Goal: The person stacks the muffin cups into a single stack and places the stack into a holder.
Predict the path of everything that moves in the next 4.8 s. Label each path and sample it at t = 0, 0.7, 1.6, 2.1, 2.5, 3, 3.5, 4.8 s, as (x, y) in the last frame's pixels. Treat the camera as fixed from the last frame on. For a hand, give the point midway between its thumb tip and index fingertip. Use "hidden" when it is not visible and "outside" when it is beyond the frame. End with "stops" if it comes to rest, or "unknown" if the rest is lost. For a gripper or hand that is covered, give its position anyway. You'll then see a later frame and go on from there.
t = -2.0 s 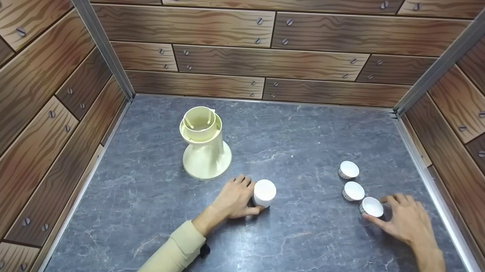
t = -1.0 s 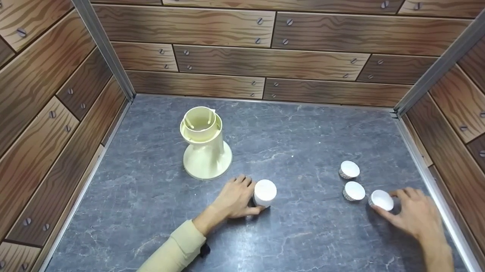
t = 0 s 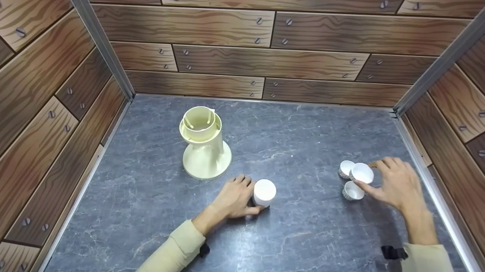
white patterned muffin cup: (361, 174) (338, 161) (311, 161) (298, 164) (290, 170) (282, 174) (274, 177) (264, 190)
right hand: (367, 178) (345, 165) (317, 164) (304, 169) (296, 173) (288, 178) (281, 180) (272, 191)

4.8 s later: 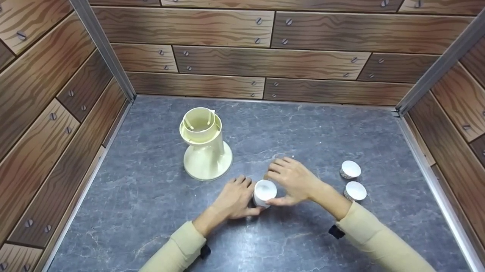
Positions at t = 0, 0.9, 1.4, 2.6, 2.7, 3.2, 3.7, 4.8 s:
right hand: (273, 192) (273, 192) (281, 188) (314, 179) (317, 179) (335, 182) (352, 185) (360, 190)

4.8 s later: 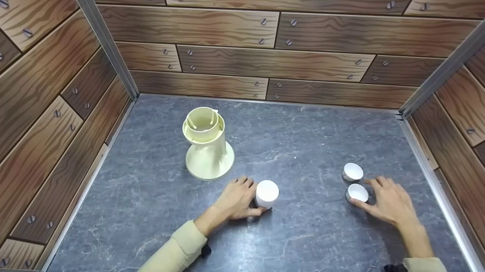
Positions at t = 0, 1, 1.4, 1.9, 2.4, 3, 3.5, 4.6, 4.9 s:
white patterned muffin cup: (357, 193) (358, 194) (358, 195) (355, 195) (350, 193) (340, 189) (332, 186) (312, 181) (305, 180)
right hand: (362, 193) (361, 195) (362, 196) (359, 197) (354, 195) (344, 192) (336, 189) (317, 184) (310, 183)

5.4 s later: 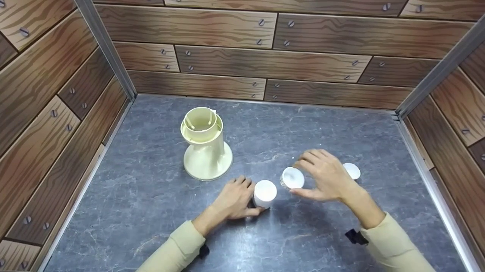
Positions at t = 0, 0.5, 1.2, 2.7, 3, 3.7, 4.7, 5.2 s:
white patterned muffin cup: (293, 179) (282, 180) (272, 184) (265, 190) stops
right hand: (297, 182) (288, 183) (277, 186) (272, 192) (271, 193) (271, 193) (282, 192) (295, 187)

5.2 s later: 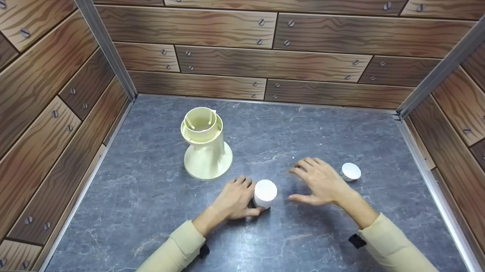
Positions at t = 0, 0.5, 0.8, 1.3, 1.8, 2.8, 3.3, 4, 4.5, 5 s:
white patterned muffin cup: (350, 172) (350, 172) (350, 172) (350, 172) (350, 172) (351, 172) (350, 172) (350, 173) (346, 172) (340, 171)
right hand: (295, 186) (308, 182) (315, 179) (329, 174) (338, 171) (350, 171) (352, 172) (351, 174) (348, 173) (342, 173)

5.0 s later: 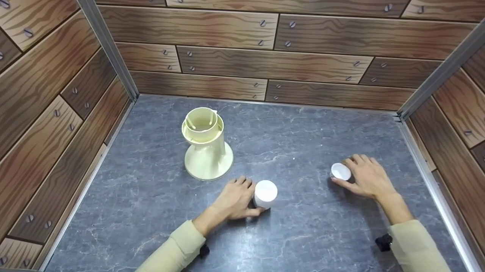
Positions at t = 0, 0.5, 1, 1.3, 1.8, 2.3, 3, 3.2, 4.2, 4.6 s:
white patterned muffin cup: (340, 172) (334, 172) (327, 171) (321, 171) (315, 172) (307, 174) (295, 176) (292, 176) (278, 183) (273, 186)
right hand: (342, 174) (336, 174) (329, 174) (324, 174) (317, 174) (309, 177) (298, 179) (295, 179) (281, 185) (276, 189)

